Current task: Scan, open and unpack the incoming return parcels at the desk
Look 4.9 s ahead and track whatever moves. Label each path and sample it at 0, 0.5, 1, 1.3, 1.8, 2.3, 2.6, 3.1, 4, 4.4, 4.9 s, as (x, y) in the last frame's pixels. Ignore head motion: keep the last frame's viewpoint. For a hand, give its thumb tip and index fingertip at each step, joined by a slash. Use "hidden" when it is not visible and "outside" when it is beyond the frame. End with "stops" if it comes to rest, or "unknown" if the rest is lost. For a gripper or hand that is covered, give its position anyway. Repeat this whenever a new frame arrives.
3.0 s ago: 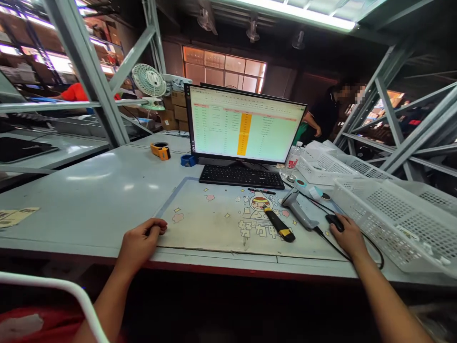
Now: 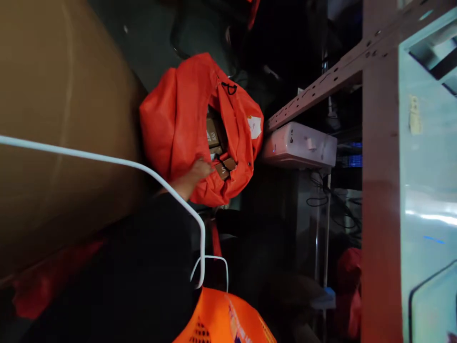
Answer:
brown cardboard parcel box: (225, 169) (225, 169) (218, 179) (223, 181) (311, 172) hidden hidden hidden hidden outside outside

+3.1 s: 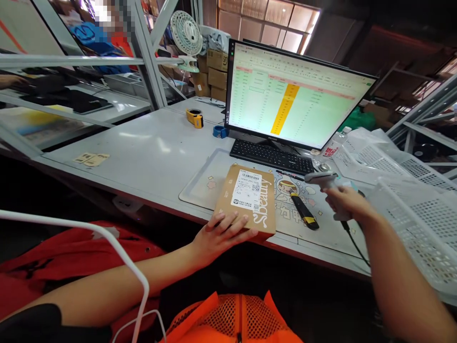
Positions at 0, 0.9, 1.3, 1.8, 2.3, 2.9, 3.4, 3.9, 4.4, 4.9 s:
brown cardboard parcel box: (247, 200) (226, 182) (233, 177) (234, 178) (233, 178) (233, 181) (235, 183) (235, 183) (235, 187) (223, 178)
gray handheld barcode scanner: (327, 184) (336, 198) (356, 205) stops
black and yellow utility knife: (304, 212) (304, 212) (304, 212) (304, 212) (304, 212) (307, 217) (294, 195) (291, 197) (295, 211) (291, 218)
left hand: (235, 230)/(253, 230) (206, 206)/(185, 166) (218, 193)/(204, 167) (217, 193)/(202, 165) (217, 193)/(202, 164) (216, 193)/(202, 165) (216, 197)/(213, 174) (217, 198)/(212, 176) (219, 200)/(211, 173) (222, 204)/(186, 178)
right hand: (321, 190)/(325, 198) (317, 203)/(327, 198) (316, 179)/(318, 173) (293, 170)/(294, 169) (290, 169)/(292, 165) (287, 196)/(291, 188) (285, 176)/(277, 170) (278, 178)/(270, 173) (280, 189)/(271, 183) (280, 194)/(277, 187)

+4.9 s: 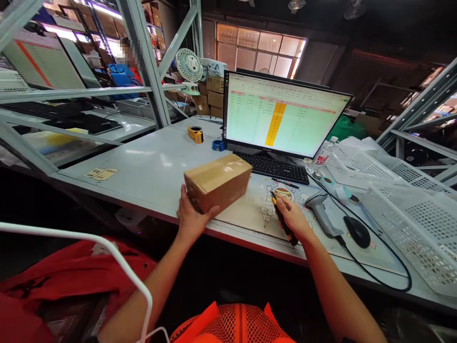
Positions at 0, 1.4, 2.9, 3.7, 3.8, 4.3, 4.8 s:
brown cardboard parcel box: (218, 184) (229, 186) (233, 191) (233, 191) (234, 190) (234, 192) (237, 193)
black and yellow utility knife: (283, 220) (282, 187) (293, 213) stops
left hand: (220, 211)/(186, 188) (215, 194)/(211, 182) (224, 192)/(219, 167) (235, 187)/(229, 181) (235, 189)/(228, 183) (239, 175)/(231, 175) (216, 187)/(235, 171)
right hand: (273, 198)/(271, 193) (274, 189)/(273, 172) (291, 213)/(285, 201) (231, 175)/(233, 171) (236, 165)/(236, 166) (238, 158)/(244, 170) (238, 158)/(242, 168)

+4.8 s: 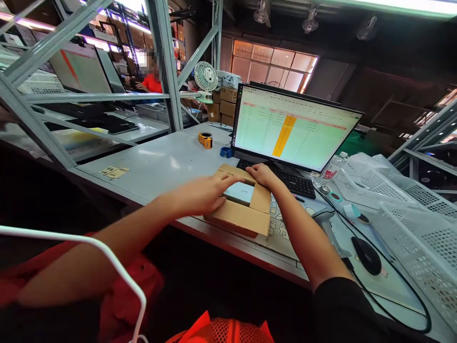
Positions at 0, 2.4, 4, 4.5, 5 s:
gray handheld barcode scanner: (327, 226) (327, 226) (317, 218) (316, 204) (316, 219)
white and pale blue product box: (240, 192) (238, 191) (261, 267) (233, 216) (242, 201)
left hand: (222, 196)/(242, 182) (246, 209)/(244, 199) (250, 244)/(261, 238) (229, 220)/(231, 209) (229, 217)/(223, 198)
right hand: (245, 168)/(248, 178) outside (312, 236)/(313, 235) (310, 211)/(314, 212) (317, 199)/(323, 196)

